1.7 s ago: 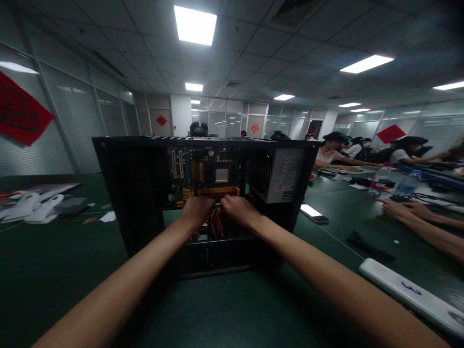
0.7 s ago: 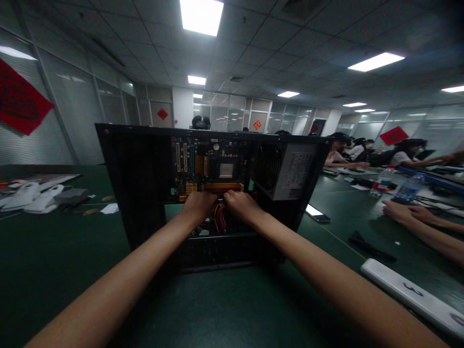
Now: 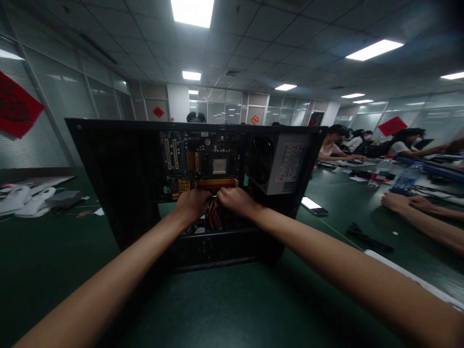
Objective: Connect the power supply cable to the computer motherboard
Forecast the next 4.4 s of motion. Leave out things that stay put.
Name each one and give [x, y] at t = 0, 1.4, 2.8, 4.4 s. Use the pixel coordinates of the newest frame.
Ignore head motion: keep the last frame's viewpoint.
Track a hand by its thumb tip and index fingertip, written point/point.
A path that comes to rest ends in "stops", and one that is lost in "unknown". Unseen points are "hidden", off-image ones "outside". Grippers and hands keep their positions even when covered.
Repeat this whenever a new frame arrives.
left hand: [210, 202]/[212, 200] [213, 202]/[209, 199] [211, 202]/[208, 200] [186, 244]/[184, 241]
right hand: [224, 197]/[222, 198] [225, 198]/[223, 199] [228, 199]/[223, 200] [275, 214]/[271, 218]

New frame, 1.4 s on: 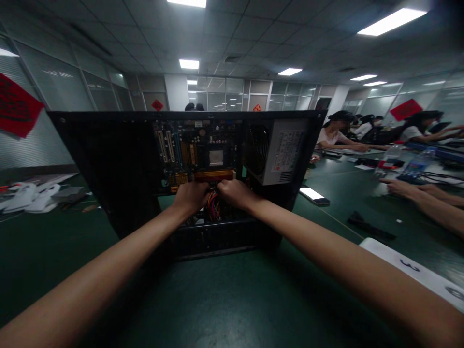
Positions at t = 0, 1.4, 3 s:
left hand: [209, 194]/[206, 192] [208, 194]/[205, 192] [183, 235]/[182, 232]
right hand: [222, 190]/[220, 191] [225, 191]/[220, 191] [271, 204]/[267, 209]

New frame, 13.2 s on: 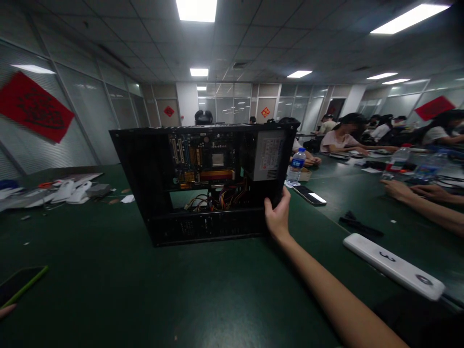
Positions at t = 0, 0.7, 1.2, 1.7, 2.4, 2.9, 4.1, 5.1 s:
multicolored power supply cable bundle: [228, 196] [222, 196] [219, 198] [215, 192] [194, 184] [205, 183] [208, 185] [211, 180]
right hand: [268, 198]/[279, 185] [218, 205]/[221, 205] [218, 213]/[217, 199] [213, 177]/[209, 180] [189, 189]/[199, 196] [193, 170]/[204, 184] [200, 167]/[206, 177] [213, 158]/[201, 152]

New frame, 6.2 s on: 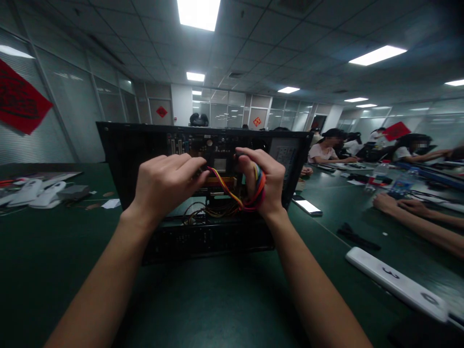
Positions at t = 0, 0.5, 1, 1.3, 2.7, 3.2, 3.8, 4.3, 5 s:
multicolored power supply cable bundle: [245, 191] [247, 192] [234, 192] [219, 199] [217, 210] stops
left hand: [205, 175]/[203, 166] [209, 174]/[209, 163] [209, 179]/[212, 168] [207, 184]/[208, 177] [211, 198]/[213, 197] [211, 196]/[210, 197] [211, 198]/[210, 199] [210, 199]/[210, 195] [208, 196]/[207, 201]
right hand: [240, 159]/[232, 152] [239, 153]/[228, 157] [227, 165]/[226, 156] [216, 184]/[217, 182] [225, 203]/[222, 201] [223, 204]/[222, 202] [224, 208]/[222, 207] stops

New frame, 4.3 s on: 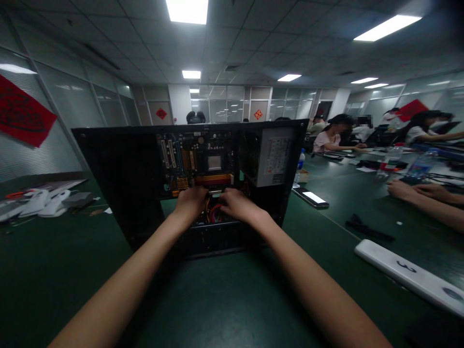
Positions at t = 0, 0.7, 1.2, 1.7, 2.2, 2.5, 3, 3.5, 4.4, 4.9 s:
right hand: [221, 207]/[219, 206] [220, 207]/[220, 206] [218, 206]/[218, 205] [215, 196]/[212, 197] [213, 196]/[212, 196] [212, 197]/[212, 196] [212, 196]/[211, 196] [214, 194]/[213, 193] [217, 194]/[214, 195] [217, 196]/[215, 197]

